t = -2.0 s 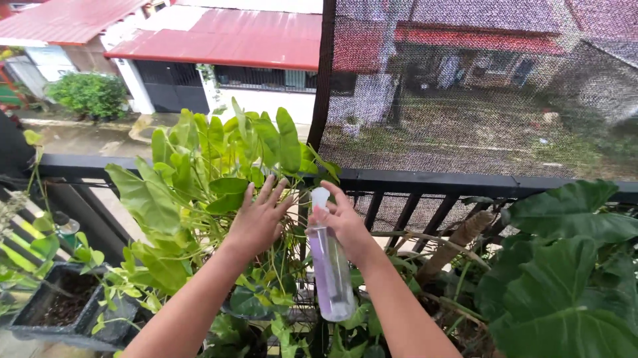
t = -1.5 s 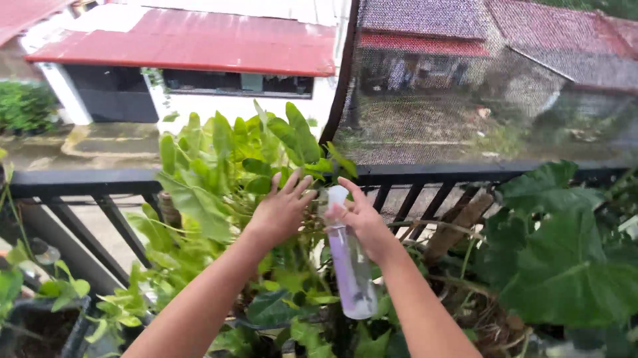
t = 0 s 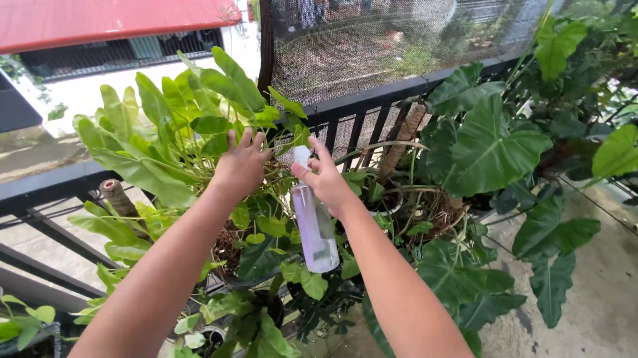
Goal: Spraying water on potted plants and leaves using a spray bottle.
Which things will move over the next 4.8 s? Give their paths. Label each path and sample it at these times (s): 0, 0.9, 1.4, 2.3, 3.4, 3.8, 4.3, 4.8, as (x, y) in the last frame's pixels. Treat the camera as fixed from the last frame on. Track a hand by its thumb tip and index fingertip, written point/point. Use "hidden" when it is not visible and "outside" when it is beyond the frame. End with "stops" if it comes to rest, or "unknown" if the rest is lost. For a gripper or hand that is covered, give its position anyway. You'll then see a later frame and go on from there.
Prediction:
clear spray bottle with purple label: (313, 217) (303, 221) (301, 243) (395, 246) outside outside outside outside
left hand: (257, 170)/(265, 153) (256, 167)/(268, 137) (248, 164)/(256, 134) (339, 171)/(350, 156) (589, 212)/(597, 201) outside outside outside
right hand: (295, 164)/(310, 140) (286, 172)/(303, 143) (285, 193)/(305, 163) (390, 197)/(404, 177) outside outside outside outside

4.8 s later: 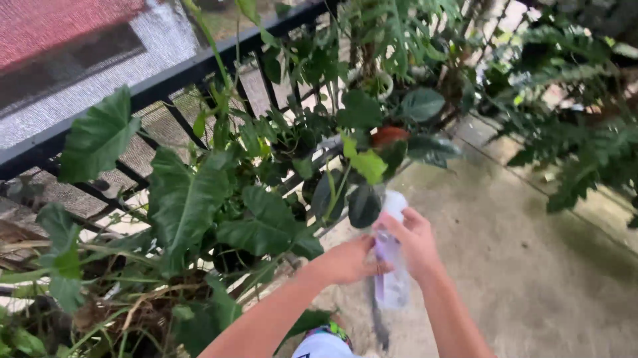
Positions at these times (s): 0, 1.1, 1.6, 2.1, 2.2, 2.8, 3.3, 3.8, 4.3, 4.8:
clear spray bottle with purple label: (391, 255) (345, 135) (303, 137) (298, 151) (305, 144) (316, 132) (334, 131) (283, 148) (270, 170) (295, 156)
left hand: (389, 267)/(378, 233) (332, 202)/(327, 193) unknown
right hand: (385, 215)/(384, 210) (323, 117)/(321, 120) (278, 124)/(281, 131) (272, 140)/(275, 142) (279, 130)/(282, 136) (294, 119)/(296, 122) (314, 118)/(317, 124) (257, 145)/(261, 148) (246, 170)/(250, 172) (273, 153)/(277, 153)

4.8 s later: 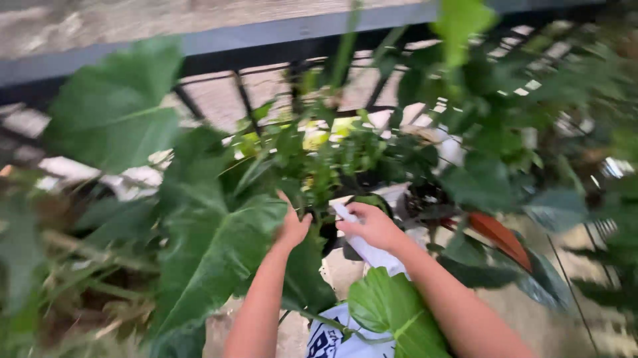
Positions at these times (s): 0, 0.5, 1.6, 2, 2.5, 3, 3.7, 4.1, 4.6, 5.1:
clear spray bottle with purple label: (367, 245) (524, 331) (636, 318) outside outside outside outside outside outside outside
left hand: (312, 213)/(287, 191) (459, 246)/(455, 225) (593, 278)/(594, 282) outside (630, 186)/(637, 189) outside/(627, 173) (633, 145)/(621, 128) outside outside outside
right hand: (341, 226)/(344, 220) (530, 290)/(523, 285) outside outside outside outside outside outside outside outside

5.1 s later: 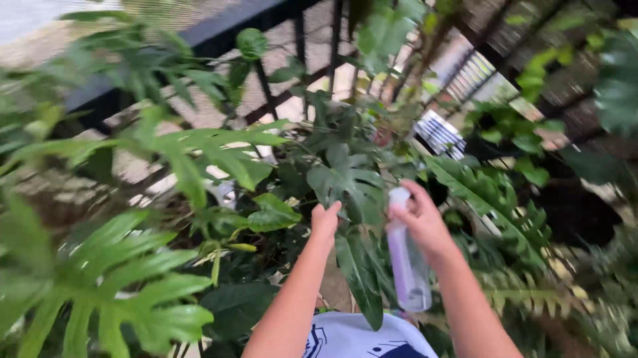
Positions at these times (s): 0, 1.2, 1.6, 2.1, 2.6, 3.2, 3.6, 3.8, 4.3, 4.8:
clear spray bottle with purple label: (407, 257) (364, 192) (399, 185) (474, 293) outside outside outside outside outside outside
left hand: (339, 203)/(340, 201) (356, 160)/(364, 145) (413, 153)/(418, 126) (522, 290)/(520, 274) outside outside outside outside outside outside
right hand: (394, 208)/(404, 183) (355, 148)/(380, 119) (408, 138)/(437, 120) (548, 281)/(531, 255) outside outside outside outside outside outside

